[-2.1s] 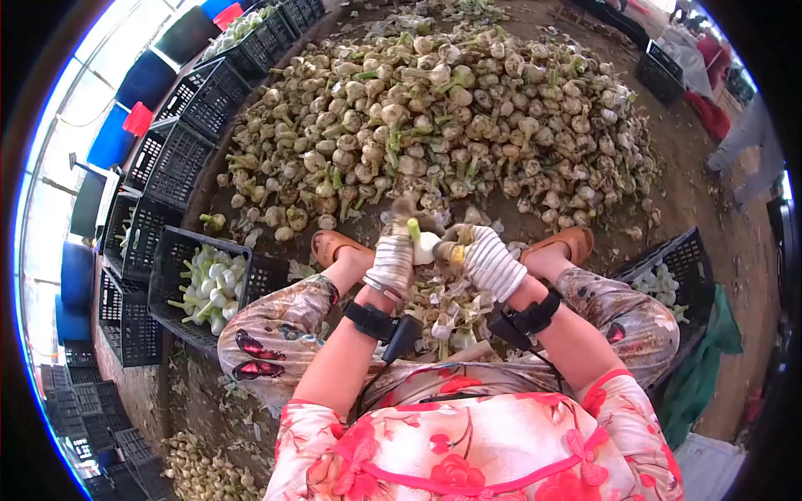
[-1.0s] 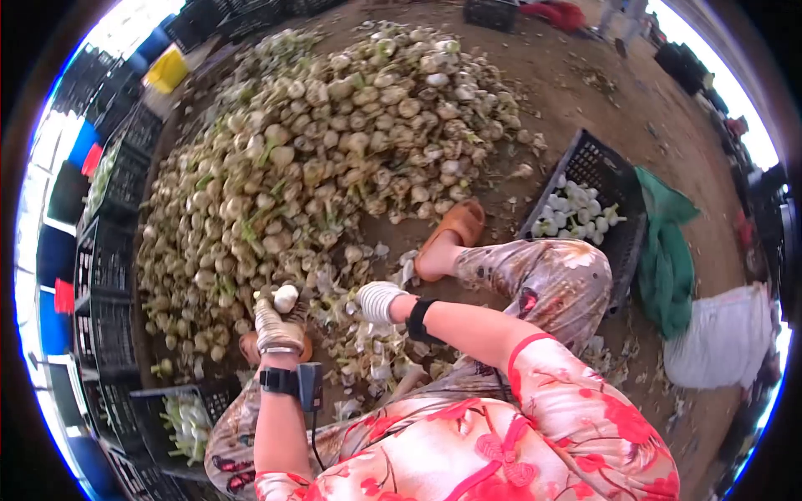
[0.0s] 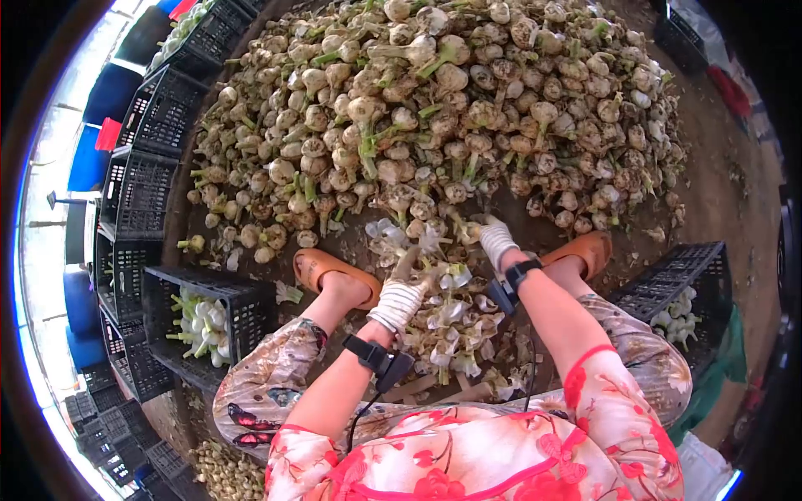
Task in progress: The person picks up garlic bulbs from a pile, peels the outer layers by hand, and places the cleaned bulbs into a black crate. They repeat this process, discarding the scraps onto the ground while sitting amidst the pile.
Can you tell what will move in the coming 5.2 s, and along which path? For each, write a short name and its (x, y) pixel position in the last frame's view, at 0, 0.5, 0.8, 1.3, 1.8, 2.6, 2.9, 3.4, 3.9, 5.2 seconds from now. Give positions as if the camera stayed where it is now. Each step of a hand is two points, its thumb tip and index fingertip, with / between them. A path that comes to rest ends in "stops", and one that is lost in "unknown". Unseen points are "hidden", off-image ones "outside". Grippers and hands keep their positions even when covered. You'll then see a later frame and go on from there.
garlic bulb with green stem: (469, 233) (430, 296) (421, 316) (411, 325) (417, 320) (404, 346) (383, 316) (412, 316) (421, 324) (381, 267)
left hand: (436, 276)/(417, 246) (405, 281)/(432, 257) (389, 310)/(430, 290) (412, 334)/(399, 295) (389, 329)/(411, 289) (376, 397)/(395, 326) (359, 316)/(384, 288) (401, 312)/(395, 288) (408, 316)/(407, 297) (356, 263)/(371, 257)
right hand: (470, 224)/(468, 222) (443, 273)/(436, 279) (452, 294)/(443, 295) (440, 311)/(430, 315) (441, 305)/(432, 289) (449, 313)/(442, 306) (426, 342)/(418, 330) (435, 312)/(449, 286) (435, 326)/(456, 305) (460, 341)/(446, 339)

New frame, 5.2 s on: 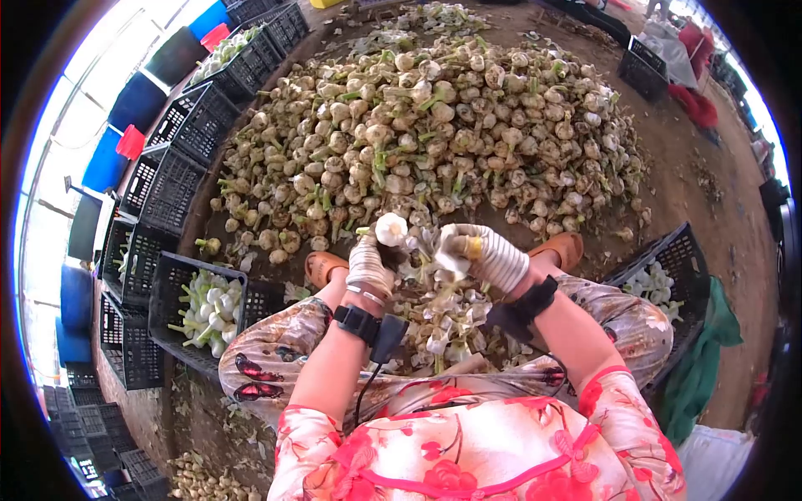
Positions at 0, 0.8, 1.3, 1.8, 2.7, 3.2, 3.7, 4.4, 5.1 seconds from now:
garlic bulb with green stem: hidden hidden hidden (446, 191) (439, 247) (425, 227) (423, 204) (418, 230) (396, 229)
left hand: (372, 224)/(384, 222) (460, 216)/(465, 220) (438, 227)/(443, 232) (449, 195)/(441, 181) (427, 224)/(446, 218) (409, 218)/(434, 219) (422, 225)/(403, 197) (407, 229)/(414, 213) (370, 214)/(386, 212)
right hand: (451, 241)/(441, 246) (490, 218)/(496, 218) (499, 166)/(500, 163) (456, 188)/(443, 202) (456, 240)/(449, 234) (455, 221)/(451, 205) (451, 223)/(452, 208) (456, 222)/(449, 217) (431, 258)/(433, 225)

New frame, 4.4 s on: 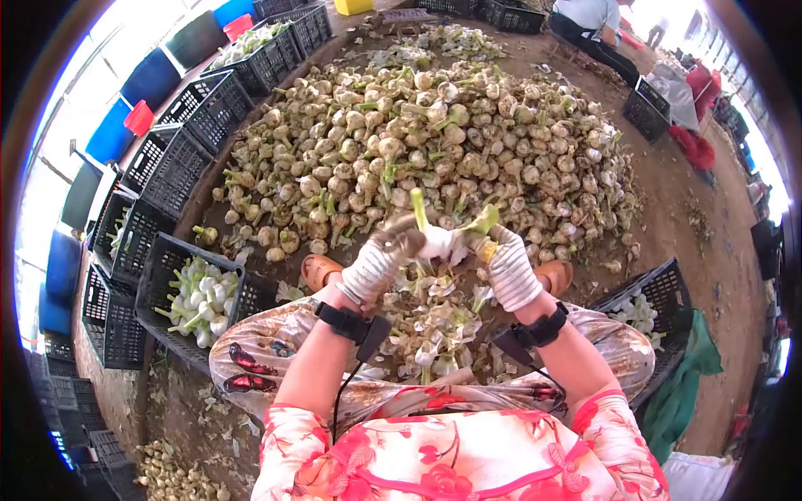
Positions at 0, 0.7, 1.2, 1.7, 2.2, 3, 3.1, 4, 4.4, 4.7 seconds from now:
garlic bulb with green stem: (432, 240) (406, 238) (418, 234) (478, 206) (464, 226) (440, 225) (440, 225) hidden hidden hidden
garlic bulb with green stem: hidden hidden hidden hidden hidden hidden hidden hidden (453, 214) (415, 235)
left hand: (423, 238)/(429, 225) (384, 221)/(398, 221) (405, 223)/(414, 222) (460, 197)/(466, 203) (444, 217)/(448, 221) (419, 217)/(419, 218) (418, 217)/(426, 221) (458, 247)/(455, 247) (463, 226)/(449, 196) (418, 240)/(408, 210)
right hand: (469, 237)/(462, 231) (439, 268)/(443, 238) (466, 292)/(466, 289) (509, 220)/(502, 224) (489, 228)/(487, 230) (486, 249)/(486, 251) (486, 257)/(489, 270) (532, 240)/(538, 231) (469, 205)/(457, 208) (432, 225)/(427, 230)

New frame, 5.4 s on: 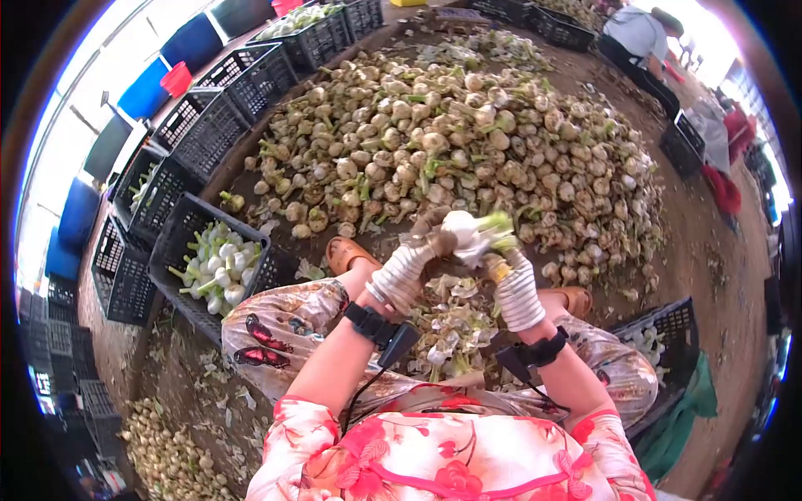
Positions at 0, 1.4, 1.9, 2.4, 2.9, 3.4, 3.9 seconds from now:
garlic bulb with green stem: (461, 232) (443, 247) (458, 249) (497, 236) hidden hidden hidden
garlic bulb with green stem: hidden hidden hidden hidden hidden (500, 216) (471, 241)
left hand: (446, 233)/(455, 213) (432, 233)/(437, 226) (437, 228)/(451, 233) (493, 212)/(501, 218) (509, 241)/(506, 243) (485, 204)/(488, 205) (457, 223)/(481, 230)
right hand: (486, 259)/(481, 243) (481, 249)/(478, 247) (485, 262)/(492, 254) (509, 294)/(509, 291) (549, 267)/(551, 273) (505, 218)/(511, 197) (488, 236)/(478, 227)

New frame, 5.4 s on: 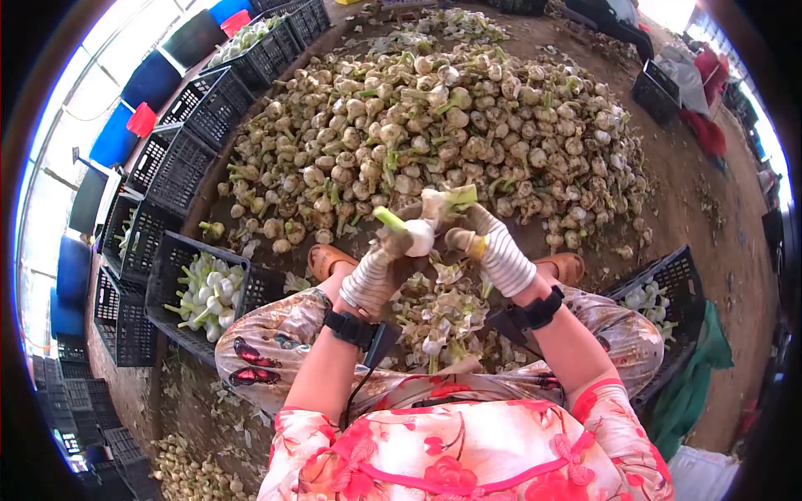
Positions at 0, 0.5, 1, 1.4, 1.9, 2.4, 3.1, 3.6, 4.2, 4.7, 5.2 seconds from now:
garlic bulb with green stem: (417, 237) (401, 245) (414, 248) (415, 246) (415, 240) (429, 241) (404, 244) (441, 247) (423, 242) (449, 227) hidden
left hand: (401, 237)/(425, 218) (381, 222)/(397, 208) (406, 229)/(408, 210) (406, 226)/(406, 214) (400, 221)/(403, 210) (425, 232)/(424, 219) (384, 215)/(403, 212) (425, 213)/(432, 201) (403, 210)/(414, 204) (442, 203)/(445, 205) (473, 230)/(479, 236)
right hand: (452, 233)/(445, 209) (454, 278)/(452, 271) (442, 248)/(437, 249) (450, 256)/(451, 258) (458, 247)/(458, 250) (438, 251)/(441, 248) (456, 259)/(459, 277) (462, 235)/(452, 253) (438, 257)/(436, 263) (457, 287)/(456, 282) (505, 230)/(507, 222)

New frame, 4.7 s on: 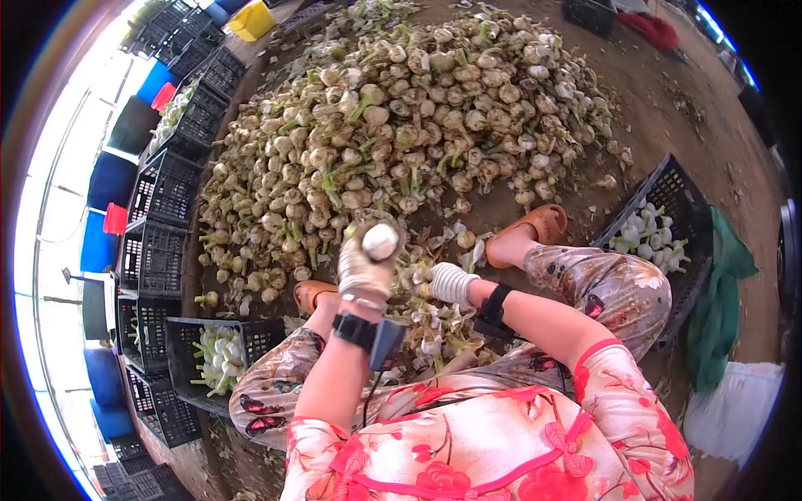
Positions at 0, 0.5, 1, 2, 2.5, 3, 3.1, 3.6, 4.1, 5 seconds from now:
garlic bulb with green stem: hidden hidden (390, 220) (364, 263) (349, 265) (344, 262) (354, 264) (364, 273) (368, 272) (352, 280)
left hand: (364, 220)/(369, 220) (412, 230)/(424, 231) (393, 224)/(377, 210) (345, 264)/(363, 238) (318, 248)/(358, 238) (315, 255)/(344, 253) (330, 257)/(360, 259) (339, 256)/(366, 253) (342, 260)/(359, 258) (298, 259)/(354, 246)
right hand: (419, 291)/(419, 284) (464, 208)/(464, 199) (393, 208)/(398, 215) (380, 247)/(374, 250) (367, 241)/(362, 236) (392, 243)/(403, 233) (363, 267)/(376, 250) (375, 263)/(382, 266) (389, 249)/(393, 248) (367, 276)/(371, 275)

